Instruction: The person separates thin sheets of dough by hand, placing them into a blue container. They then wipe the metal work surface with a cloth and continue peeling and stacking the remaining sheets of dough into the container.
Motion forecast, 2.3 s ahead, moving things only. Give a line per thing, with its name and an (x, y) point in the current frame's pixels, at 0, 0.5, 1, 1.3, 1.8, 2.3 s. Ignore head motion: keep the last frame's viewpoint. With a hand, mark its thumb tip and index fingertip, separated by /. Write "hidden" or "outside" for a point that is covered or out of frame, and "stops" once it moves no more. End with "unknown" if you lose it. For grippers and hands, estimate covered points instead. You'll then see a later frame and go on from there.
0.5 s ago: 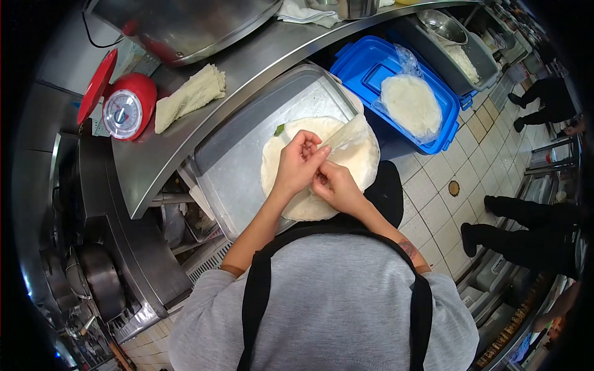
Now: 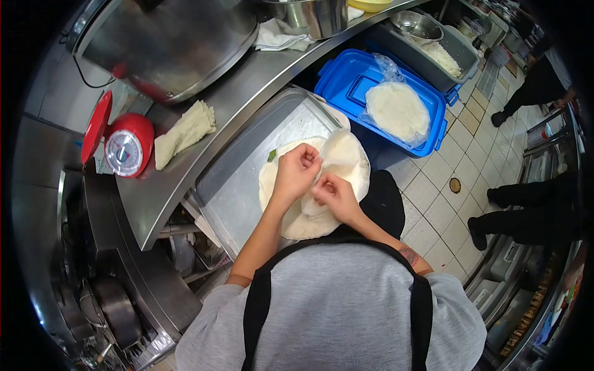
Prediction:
thin round dough sheet: (338, 167) (306, 158) (331, 171) (328, 182) (324, 160) (320, 180)
left hand: (320, 160)/(316, 159) (264, 155)/(259, 154) (292, 179)/(292, 163) (310, 164)/(311, 150) (292, 166)/(290, 154) (288, 167)/(286, 157)
right hand: (313, 188)/(313, 191) (346, 171)/(339, 179) (357, 165)/(347, 166) (362, 157)/(346, 154) (363, 167)/(369, 172) (362, 193)/(367, 180)

